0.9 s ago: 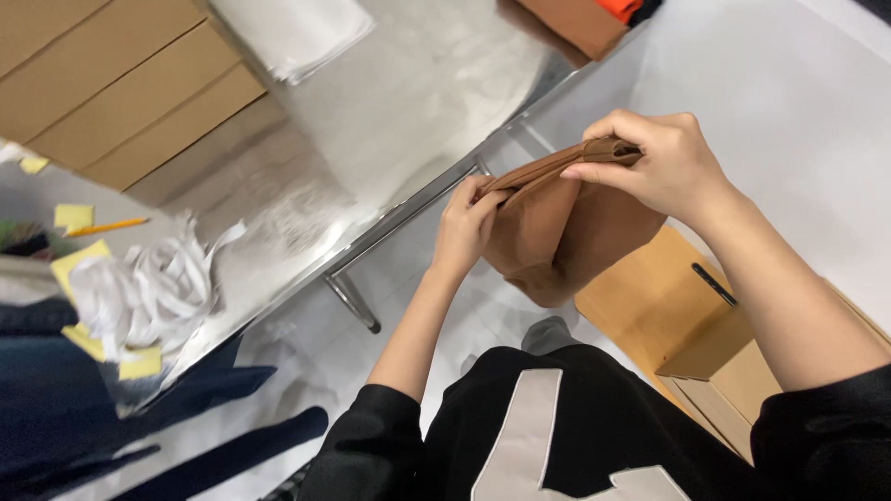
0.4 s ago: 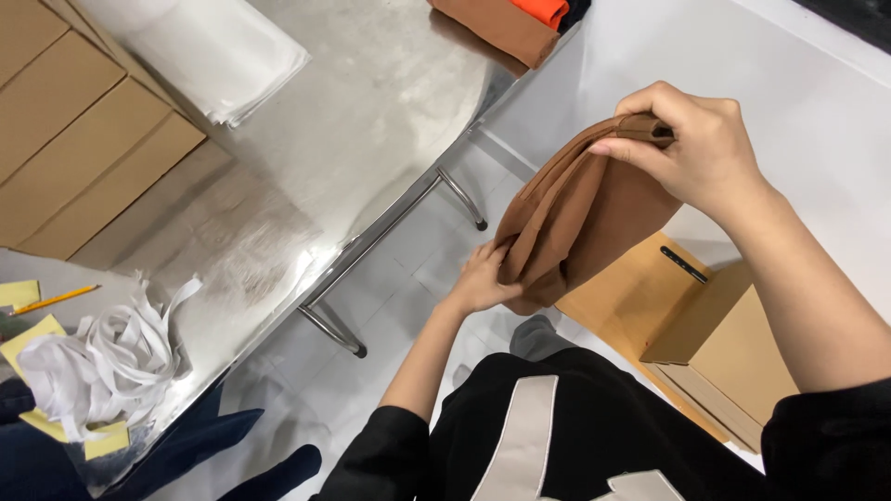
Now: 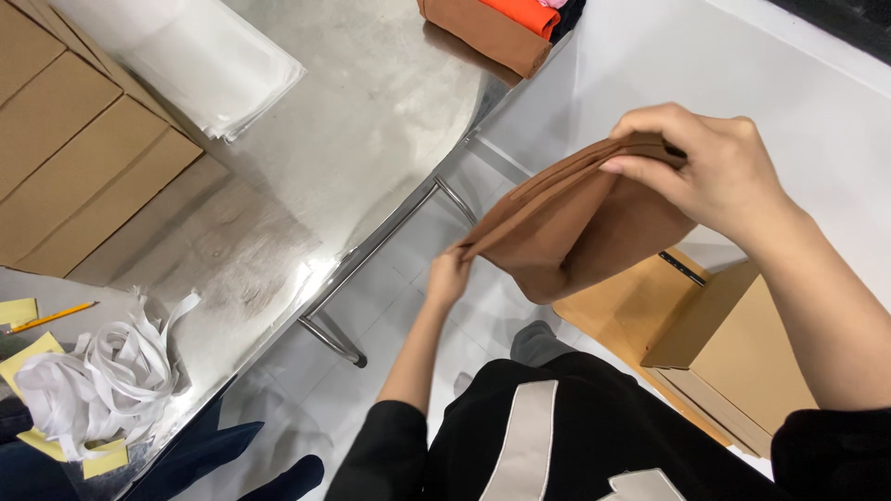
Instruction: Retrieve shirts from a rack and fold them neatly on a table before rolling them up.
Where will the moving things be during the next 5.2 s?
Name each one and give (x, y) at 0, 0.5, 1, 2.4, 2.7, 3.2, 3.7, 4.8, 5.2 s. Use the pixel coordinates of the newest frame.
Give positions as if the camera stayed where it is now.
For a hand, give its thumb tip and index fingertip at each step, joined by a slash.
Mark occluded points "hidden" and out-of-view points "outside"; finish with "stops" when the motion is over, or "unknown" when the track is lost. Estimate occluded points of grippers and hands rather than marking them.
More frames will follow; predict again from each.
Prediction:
brown T-shirt: (582, 220) (544, 238) (514, 220) (532, 214) (524, 218) (460, 190) (378, 62) (376, 82) (374, 87)
left hand: (470, 256)/(473, 245) (405, 278)/(414, 275) (404, 288)/(402, 304) (371, 260)/(371, 265) (364, 266)/(350, 267) (292, 249)/(294, 242) (200, 126)/(203, 124) (263, 98)/(269, 138) (277, 151)/(281, 169)
right hand: (610, 164)/(624, 134) (597, 178)/(620, 163) (615, 123)/(625, 106) (607, 89)/(642, 100) (598, 87)/(640, 82) (505, 30)/(558, 26) unknown

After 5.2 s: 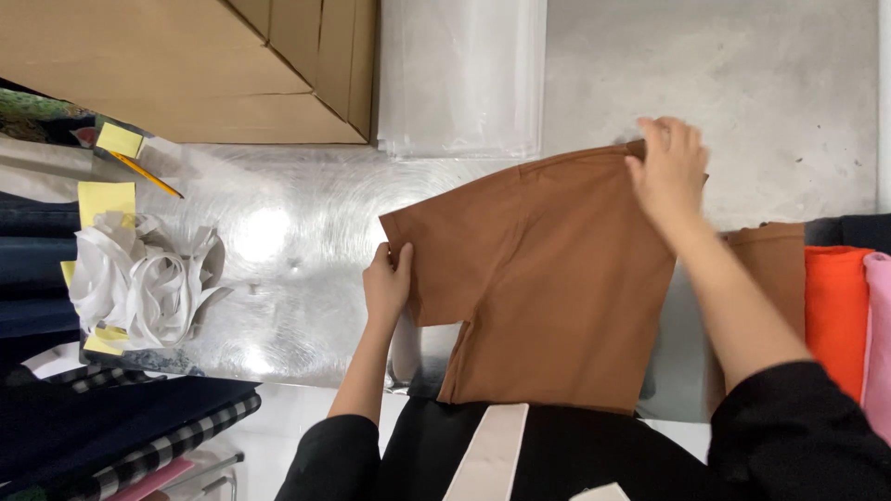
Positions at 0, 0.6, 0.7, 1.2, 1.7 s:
brown T-shirt: (564, 278) (561, 286) (561, 295) (571, 305) (560, 301)
left hand: (408, 246)/(401, 251) (435, 256)/(427, 251) (474, 280)/(469, 265) (478, 352)/(451, 287) (457, 322)/(466, 311)
right hand: (621, 161)/(633, 133) (472, 272)/(474, 252) (471, 274)/(473, 259) (521, 265)/(532, 236) (581, 342)/(634, 316)

